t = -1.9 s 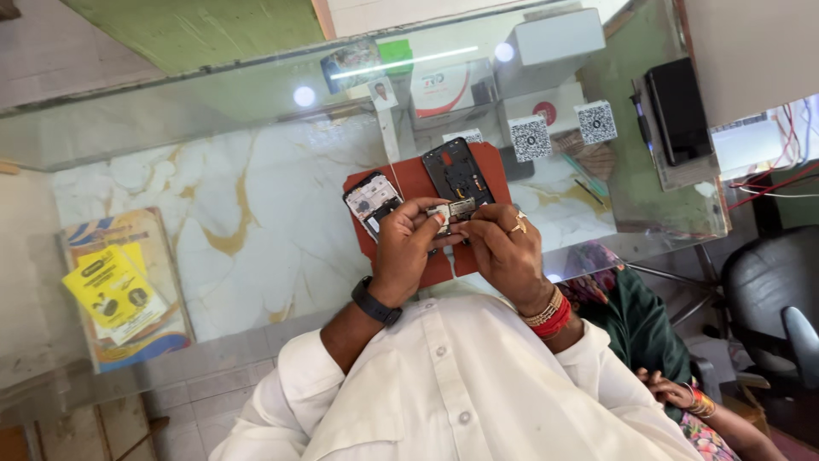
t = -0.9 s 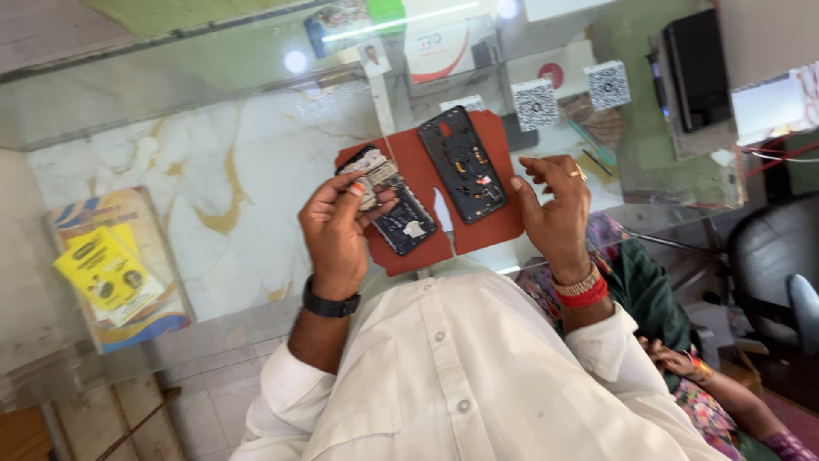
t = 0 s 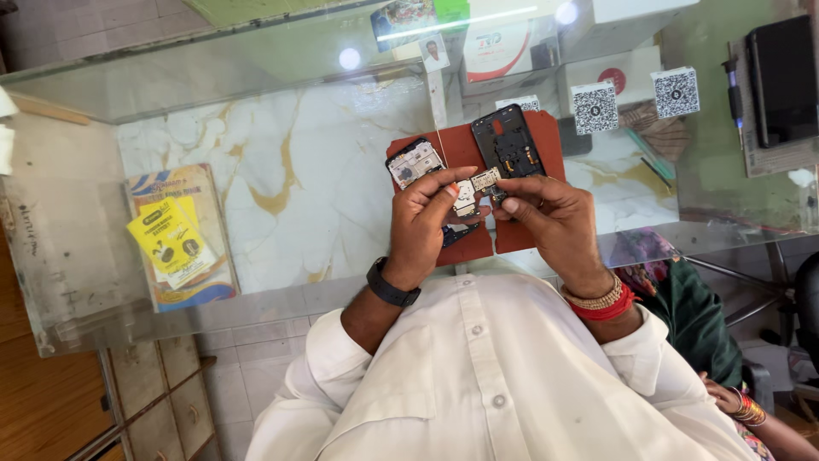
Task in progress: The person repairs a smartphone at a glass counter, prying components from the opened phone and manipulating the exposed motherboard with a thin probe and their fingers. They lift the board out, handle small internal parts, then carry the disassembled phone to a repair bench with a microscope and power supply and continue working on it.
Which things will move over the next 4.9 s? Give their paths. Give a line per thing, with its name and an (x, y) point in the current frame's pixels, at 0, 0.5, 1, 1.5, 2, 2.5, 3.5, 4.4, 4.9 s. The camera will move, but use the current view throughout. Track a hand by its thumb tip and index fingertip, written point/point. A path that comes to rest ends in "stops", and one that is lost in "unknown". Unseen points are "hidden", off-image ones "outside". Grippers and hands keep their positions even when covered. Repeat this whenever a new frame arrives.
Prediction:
phone motherboard with silver shields: (476, 191) (480, 191) (484, 192) (490, 197) (491, 194) (499, 208) (486, 184) (498, 183) (503, 186)
left hand: (452, 185)/(472, 170) (443, 188)/(471, 171) (456, 192)/(479, 170) (468, 203)/(481, 172) (468, 204)/(487, 179) (493, 216)/(505, 206) (490, 198)/(485, 188) (471, 186)/(495, 180) (472, 186)/(501, 190)
right hand: (509, 202)/(500, 182) (515, 204)/(507, 184) (519, 199)/(509, 182) (524, 199)/(520, 189) (527, 194)/(530, 184) (521, 185)/(522, 171) (494, 203)/(530, 150) (504, 199)/(548, 145) (511, 202)/(550, 150)

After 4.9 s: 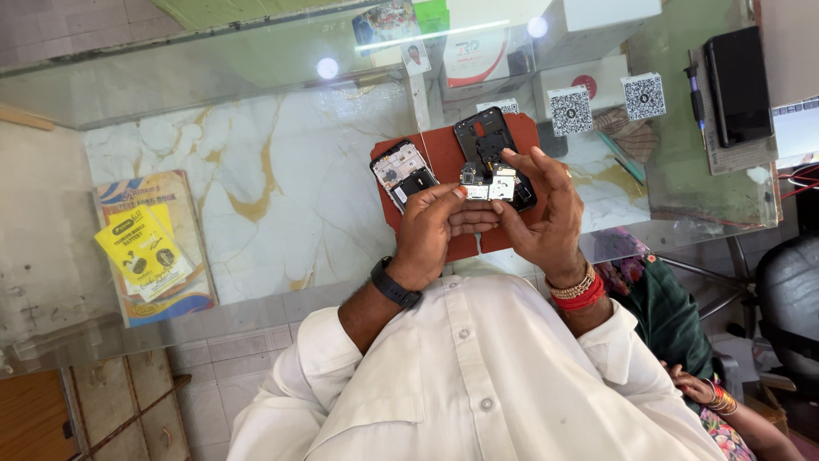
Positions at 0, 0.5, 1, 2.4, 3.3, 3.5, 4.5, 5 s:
phone motherboard with silver shields: (488, 184) (493, 189) (492, 194) (387, 141) (355, 206) (362, 207) (366, 200) (360, 200)
thin white stick: (425, 147) (425, 147) (425, 147) (425, 147) (481, 73) (497, 52) hidden hidden
left hand: (458, 186)/(486, 190) (466, 190)/(493, 197) (462, 193)/(489, 198) (362, 157)/(385, 147) (334, 221)/(348, 214) (339, 220)/(354, 214) (344, 212)/(359, 206) (340, 210)/(351, 206)
right hand: (496, 201)/(533, 148) (505, 201)/(531, 155) (492, 208)/(504, 171) (512, 189)/(520, 180) (423, 124)/(432, 124) (429, 78)/(435, 87) (502, 112)/(516, 112) (645, 128)/(658, 131)

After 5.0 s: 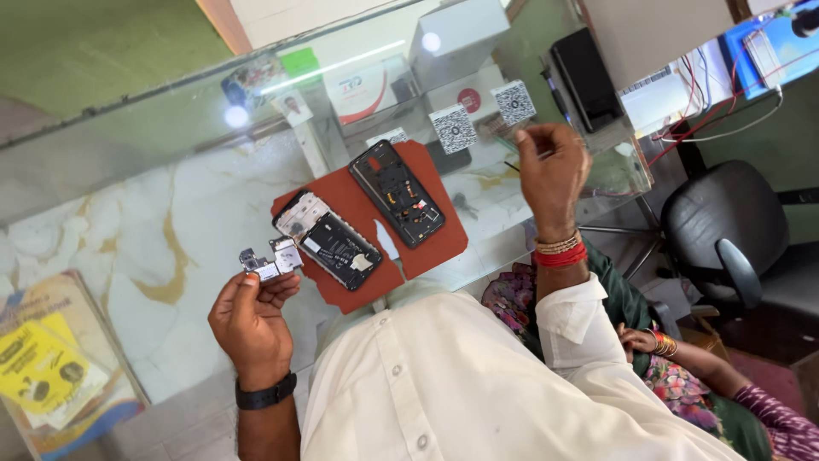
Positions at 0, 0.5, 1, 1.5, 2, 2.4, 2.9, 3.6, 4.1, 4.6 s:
phone motherboard with silver shields: (270, 261) (298, 250) (303, 246) (314, 253) (299, 250) (293, 247) (284, 247) (193, 241) (227, 233) (251, 227)
opened phone body with exposed battery: (328, 239) (328, 239) (328, 239) (328, 239) (328, 239) (328, 239) (328, 239) (325, 241) (326, 241) (361, 223)
left hand: (250, 277)/(262, 269) (275, 261)/(288, 252) (281, 258)/(292, 250) (289, 261)/(303, 255) (276, 263)/(287, 253) (273, 262)/(281, 257) (268, 265)/(274, 254) (168, 261)/(180, 250) (203, 251)/(214, 241) (226, 244)/(239, 236)
right hand: (519, 133)/(530, 133) (475, 192)/(488, 209) (370, 313)/(397, 254) (423, 301)/(439, 272) (448, 264)/(455, 259) (529, 165)/(540, 154) (457, 263)/(481, 270) (332, 296)/(344, 229) (326, 276)/(348, 227) (362, 257)/(382, 209)

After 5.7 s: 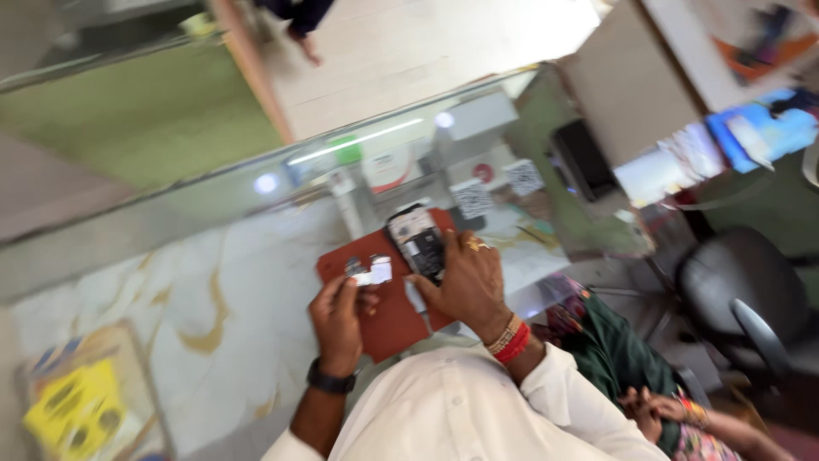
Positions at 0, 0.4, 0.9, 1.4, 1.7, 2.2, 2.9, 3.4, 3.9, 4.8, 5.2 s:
phone motherboard with silver shields: (369, 271) (368, 272) (370, 271) (369, 270) (370, 271) (370, 272) (381, 271) (430, 258) (422, 259) (391, 285) (420, 286)
opened phone body with exposed battery: (424, 247) (426, 252) (426, 252) (426, 252) (426, 252) (425, 253) (429, 253) (423, 256) (410, 268) (380, 297) (409, 297)
black plastic phone midframe: (429, 243) (429, 243) (429, 243) (429, 243) (429, 243) (421, 254) (427, 254) (422, 252) (408, 264) (375, 300) (403, 301)
left hand: (351, 280)/(362, 276) (350, 278)/(364, 277) (352, 277)/(364, 273) (351, 279)/(362, 273) (353, 278)/(362, 271) (354, 277)/(363, 271) (367, 280)/(376, 276) (412, 265)/(416, 256) (403, 262)/(404, 257) (377, 296)/(380, 284) (410, 295)/(412, 278)
right hand: (414, 277)/(448, 231) (520, 234)/(576, 171) (630, 263)/(647, 255) (728, 277)/(738, 278) (444, 274)/(474, 224) (412, 285)/(446, 226) (425, 279)/(468, 219) (416, 288)/(467, 224) (410, 308)/(457, 237) (576, 186)/(614, 158) (572, 179)/(613, 146)

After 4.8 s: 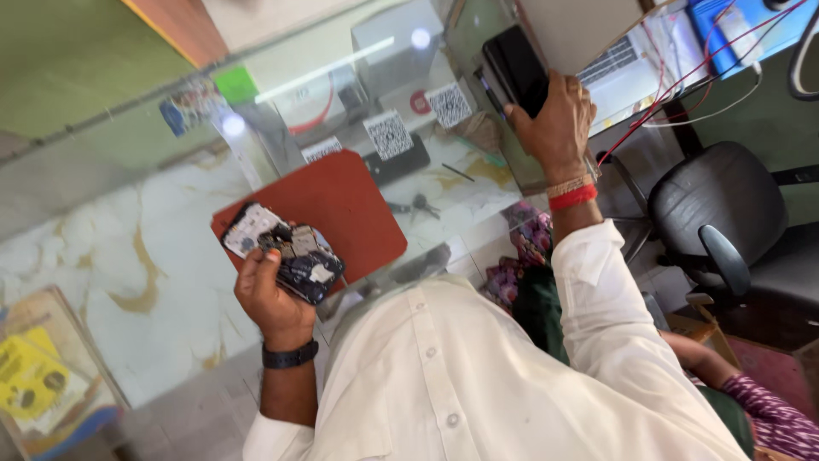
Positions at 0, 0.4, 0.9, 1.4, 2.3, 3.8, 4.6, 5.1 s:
phone motherboard with silver shields: (289, 241) (316, 241) (326, 230) (332, 216) (324, 229) (369, 223) (402, 246) (437, 279)
opened phone body with exposed battery: (283, 254) (309, 253) (316, 240) (320, 223) (314, 236) (354, 228) (382, 249) (415, 273)
black plastic phone midframe: (283, 256) (309, 256) (315, 242) (319, 224) (313, 238) (355, 231) (381, 250) (414, 274)
black smartphone: (520, 74) (518, 70) (559, 156) (516, 252) (461, 180) stops
blue and black precision screwdriver: (490, 93) (490, 93) (490, 93) (490, 93) (490, 93) (524, 125) (489, 292) (487, 298)
left hand: (273, 254)/(276, 240) (303, 252)/(305, 233) (311, 240)/(317, 222) (314, 222)/(317, 211) (307, 236)/(311, 222) (350, 228)/(352, 220) (379, 241)/(388, 243) (417, 268)/(424, 270)
right hand: (509, 111)/(551, 75) (509, 103)/(554, 59) (546, 188)/(583, 151) (507, 270)/(528, 240) (470, 197)/(494, 179) (528, 138)/(533, 133) (473, 301)/(472, 290) (457, 296)/(454, 299)

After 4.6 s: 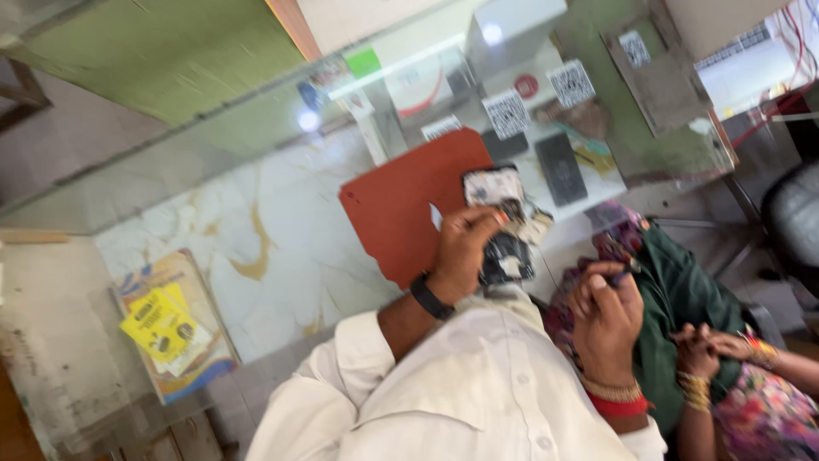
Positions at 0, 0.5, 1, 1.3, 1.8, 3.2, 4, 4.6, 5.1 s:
phone motherboard with silver shields: (525, 223) (561, 257) (580, 265) (587, 259) (557, 233) (536, 191) (572, 189) (571, 176) (596, 167)
opened phone body with exposed battery: (498, 227) (532, 253) (557, 269) (566, 263) (545, 240) (531, 199) (567, 197) (563, 182) (590, 173)
black plastic phone midframe: (498, 228) (530, 255) (555, 271) (565, 264) (545, 241) (530, 200) (567, 199) (563, 183) (590, 174)
blue and black precision screwdriver: (616, 275) (619, 280) (643, 288) (673, 296) (687, 292) (744, 231) (729, 208) (748, 239) (756, 231)
left hand: (500, 217)/(509, 219) (539, 246)/(545, 249) (570, 266)/(570, 270) (577, 259)/(582, 260) (550, 231)/(550, 233) (528, 190)/(536, 178) (563, 190)/(572, 178) (563, 177)/(571, 172) (588, 167)/(597, 162)
right hand: (596, 284)/(596, 272) (585, 275)/(579, 279) (611, 278)/(605, 281) (656, 287)/(637, 285) (669, 303)/(687, 277) (739, 244)/(721, 240) (729, 216)/(715, 209) (736, 227)/(719, 237) (743, 211)/(736, 230)

